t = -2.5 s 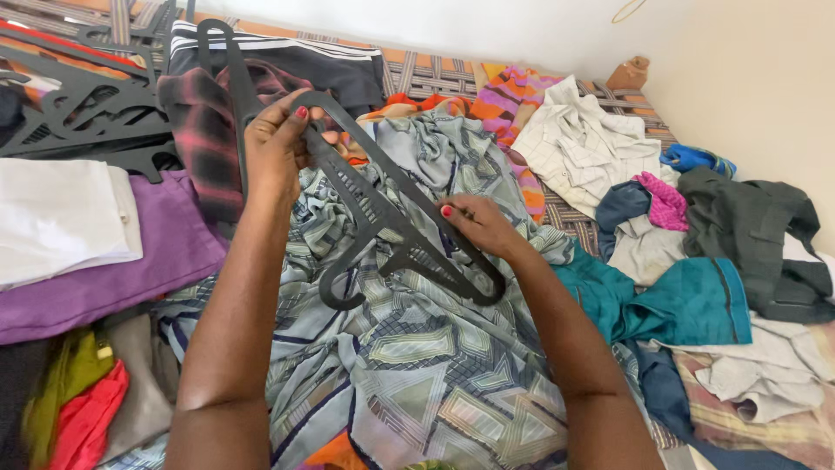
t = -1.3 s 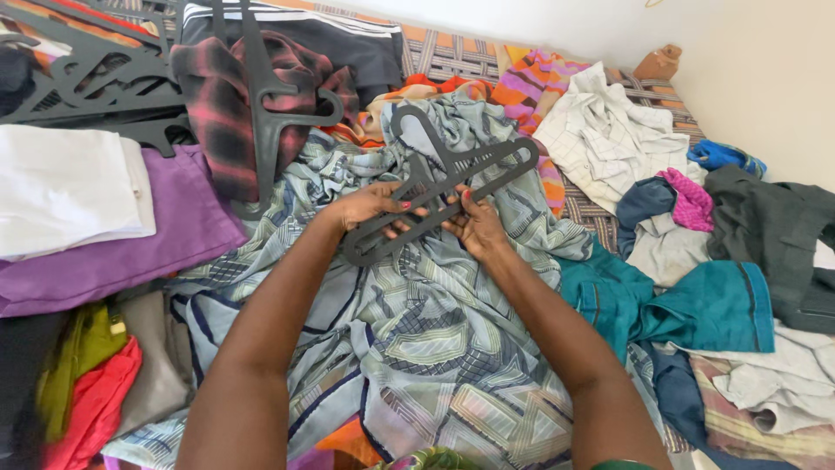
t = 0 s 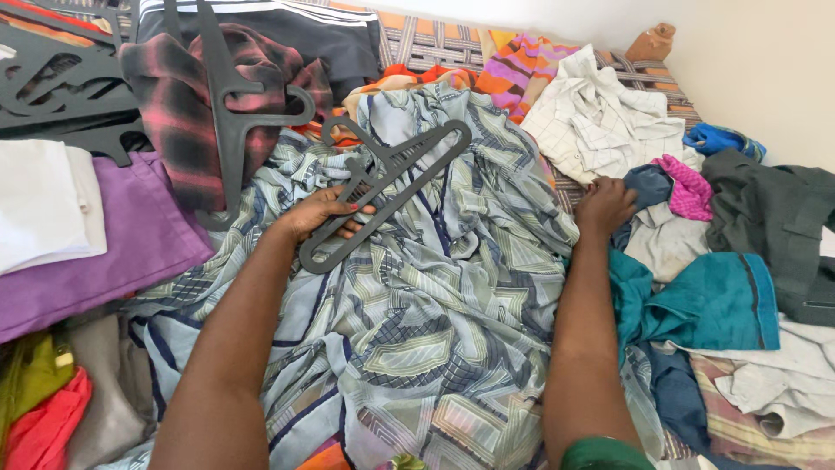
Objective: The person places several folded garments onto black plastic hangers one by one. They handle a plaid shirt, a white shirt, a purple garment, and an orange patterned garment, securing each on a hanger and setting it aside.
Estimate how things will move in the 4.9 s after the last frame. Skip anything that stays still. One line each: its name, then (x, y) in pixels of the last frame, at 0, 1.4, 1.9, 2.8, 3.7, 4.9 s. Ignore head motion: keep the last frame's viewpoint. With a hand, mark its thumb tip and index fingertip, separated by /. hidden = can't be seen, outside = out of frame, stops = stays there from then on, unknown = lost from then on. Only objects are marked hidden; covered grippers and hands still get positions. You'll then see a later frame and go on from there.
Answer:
black plastic hanger with slotted shoulders: (385, 180) (378, 190) (379, 164) (363, 158) (352, 151) (353, 156)
white checked shirt: (603, 120) (512, 185) (514, 191) (503, 193) (473, 218) (526, 188)
left hand: (354, 208)/(367, 194) (355, 202)/(369, 192) (344, 191)/(360, 176) (347, 191)/(357, 176) (337, 187)/(345, 170) (342, 190)/(349, 172)
right hand: (592, 185)/(597, 182) (552, 153)/(566, 143) (515, 156)/(540, 115) (513, 167)/(522, 152) (519, 160)/(526, 146) (656, 143)/(660, 137)

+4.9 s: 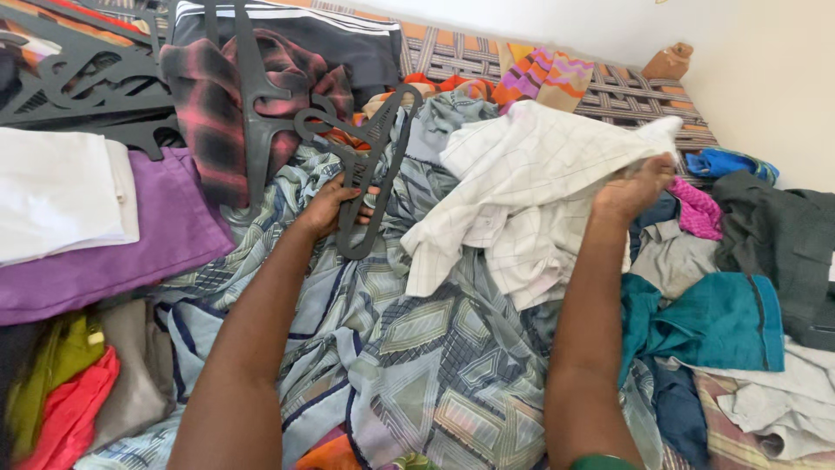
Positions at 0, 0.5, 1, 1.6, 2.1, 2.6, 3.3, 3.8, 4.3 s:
black plastic hanger with slotted shoulders: (369, 157) (376, 158) (379, 153) (378, 218) (381, 217) (387, 205) (420, 182) (405, 170) (372, 151)
white checked shirt: (535, 196) (534, 208) (566, 203) (552, 229) stops
folded plain white cloth: (63, 193) (63, 193) (63, 193) (63, 193) (55, 198) (150, 163) (314, 222) (313, 324) (369, 264)
left hand: (357, 189)/(364, 172) (365, 190)/(361, 158) (355, 187)/(346, 154) (298, 206)/(300, 196) (117, 192)/(41, 170) (137, 137)/(153, 144) (254, 168)/(297, 158) (288, 374)/(293, 310) (421, 225)/(423, 202)
right hand: (663, 157)/(667, 151) (444, 199)/(437, 180) (483, 186)/(491, 163) (450, 218)/(450, 222) (445, 223)/(448, 231) (456, 215)/(455, 223) (469, 200)/(467, 209) (470, 198)/(468, 207) (465, 201)/(460, 204)

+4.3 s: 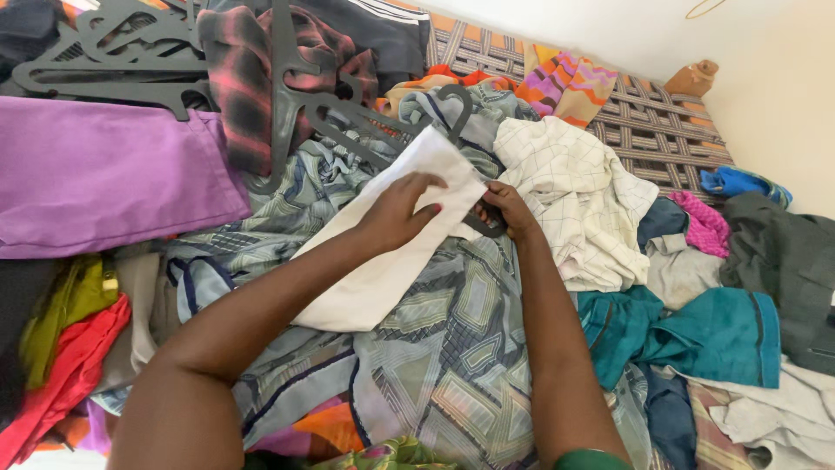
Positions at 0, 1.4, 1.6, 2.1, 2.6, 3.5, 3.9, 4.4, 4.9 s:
black plastic hanger with slotted shoulders: (398, 134) (415, 139) (409, 124) (370, 150) (352, 177) (413, 120) (402, 133) (419, 108) (441, 85)
folded plain white cloth: (385, 242) (377, 244) (378, 238) (371, 248) (360, 244) (403, 222) (403, 226) (402, 214) (416, 167)
left hand: (440, 207)/(445, 185) (381, 184)/(380, 170) (345, 161)/(351, 128) (371, 182)/(378, 173) (333, 150)/(341, 141) (368, 178)/(379, 166) (380, 175)/(394, 166) (366, 174)/(378, 160) (380, 174)/(376, 115)
right hand: (484, 194)/(479, 196) (493, 170)/(486, 173) (497, 169)/(486, 170) (465, 188)/(459, 195) (460, 193)/(451, 191) (521, 166)/(512, 168) (518, 171)/(509, 171) (531, 161)/(522, 162) (549, 154)/(540, 150)

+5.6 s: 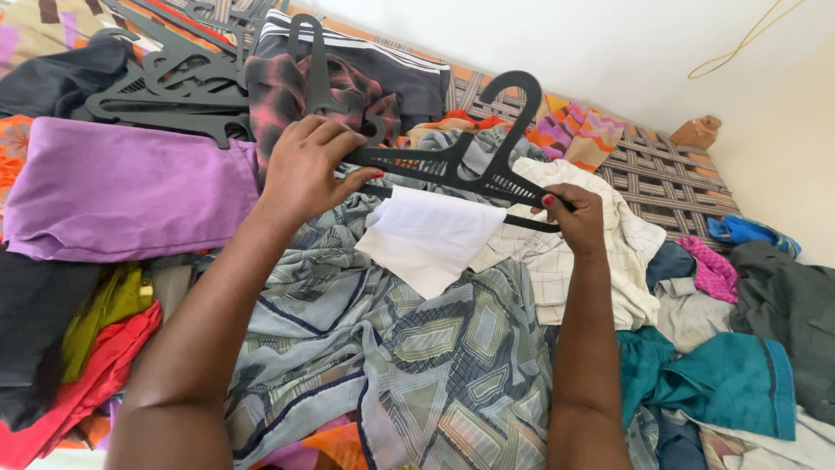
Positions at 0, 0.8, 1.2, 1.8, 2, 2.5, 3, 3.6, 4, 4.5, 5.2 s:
black plastic hanger with slotted shoulders: (444, 172) (438, 131) (443, 123) (453, 140) (463, 134) (545, 127) (468, 141) (458, 149) (565, 128) (690, 131) (652, 184)
folded plain white cloth: (431, 235) (433, 209) (436, 212) (446, 219) (463, 222) (512, 203) (480, 219) (472, 227) (538, 200) (620, 165) (613, 191)
solid black plastic hanger: (320, 94) (320, 94) (320, 94) (320, 94) (320, 94) (320, 94) (320, 94) (320, 94) (320, 94) (333, 95) (297, 73)
red and black plaid shirt: (311, 98) (311, 98) (311, 98) (311, 98) (311, 98) (311, 98) (311, 98) (311, 98) (311, 98) (311, 98) (356, 72)
left hand: (376, 173)/(360, 140) (334, 128)/(337, 128) (325, 122)/(330, 123) (340, 133)/(341, 132) (342, 135)/(342, 132) (329, 183)/(326, 173) (346, 145)/(353, 123) (368, 171)/(373, 169) (319, 174)/(318, 156) (300, 185)/(285, 150) (270, 147)/(257, 126)
right hand: (544, 197)/(540, 194) (468, 214)/(465, 194) (460, 228)/(462, 195) (509, 191)/(496, 179) (505, 187)/(497, 179) (563, 176)/(552, 172) (524, 182)/(507, 188) (509, 188)/(500, 182) (589, 174)/(580, 165) (679, 164)/(675, 156) (675, 198)/(678, 188)

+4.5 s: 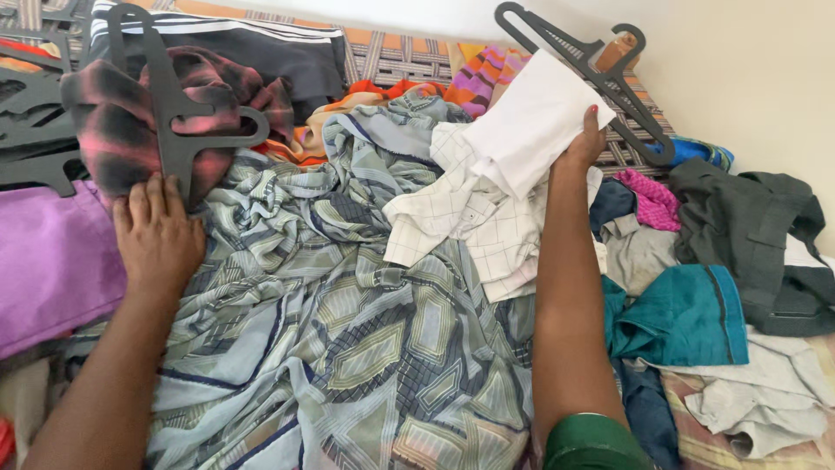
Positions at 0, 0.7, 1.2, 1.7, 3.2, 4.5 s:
black plastic hanger with slotted shoulders: (594, 72) (567, 132) (551, 179) stops
folded plain white cloth: (535, 120) (532, 147) (508, 180) stops
solid black plastic hanger: (174, 117) (113, 102) (123, 69) (293, 209) (292, 168) (234, 135)
red and black plaid shirt: (163, 117) (142, 118) (155, 113) (299, 254) (334, 235) (283, 213)
left hand: (198, 217)/(166, 182) (143, 183)/(118, 162) (120, 148)/(115, 127) (205, 197)/(217, 172) (270, 203)/(262, 178) (242, 186)/(228, 160)
right hand: (592, 106)/(588, 98) (595, 140)/(597, 129) (431, 130)/(436, 117) (447, 198)/(442, 179) (433, 187)/(431, 178) (385, 185)/(374, 158)

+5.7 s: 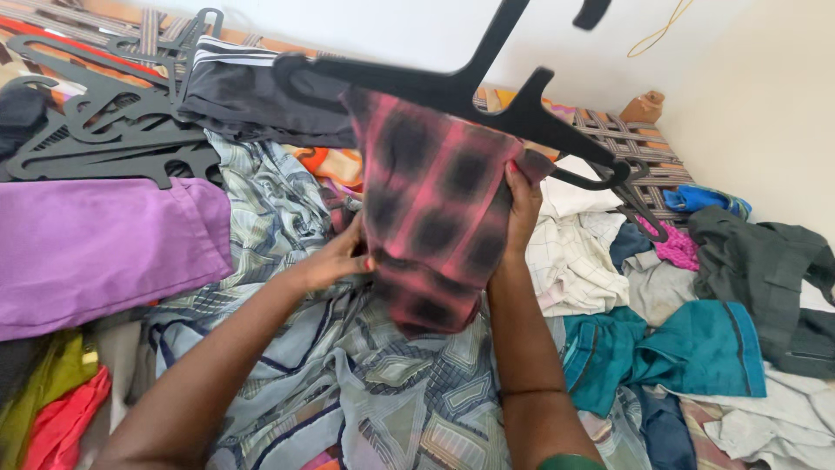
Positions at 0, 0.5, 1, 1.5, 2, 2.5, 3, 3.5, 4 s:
solid black plastic hanger: (463, 98) (474, 96) (502, 116) (669, 98) (628, 167) (601, 171) stops
red and black plaid shirt: (437, 209) (415, 223) (440, 217) (578, 159) (553, 184) (533, 189) stops
left hand: (374, 264)/(379, 198) (356, 234)/(377, 219) (314, 217)/(339, 226) (321, 233)/(342, 228) (318, 235)/(340, 227) (327, 234)/(327, 203) (321, 248)/(311, 211) (139, 171)/(100, 163) (133, 168)/(97, 142)
right hand: (512, 172)/(504, 159) (522, 162)/(516, 140) (546, 152)/(529, 142) (703, 126)/(675, 115) (663, 184)/(650, 173) (380, 267)/(370, 241) (413, 232)/(415, 214) stops

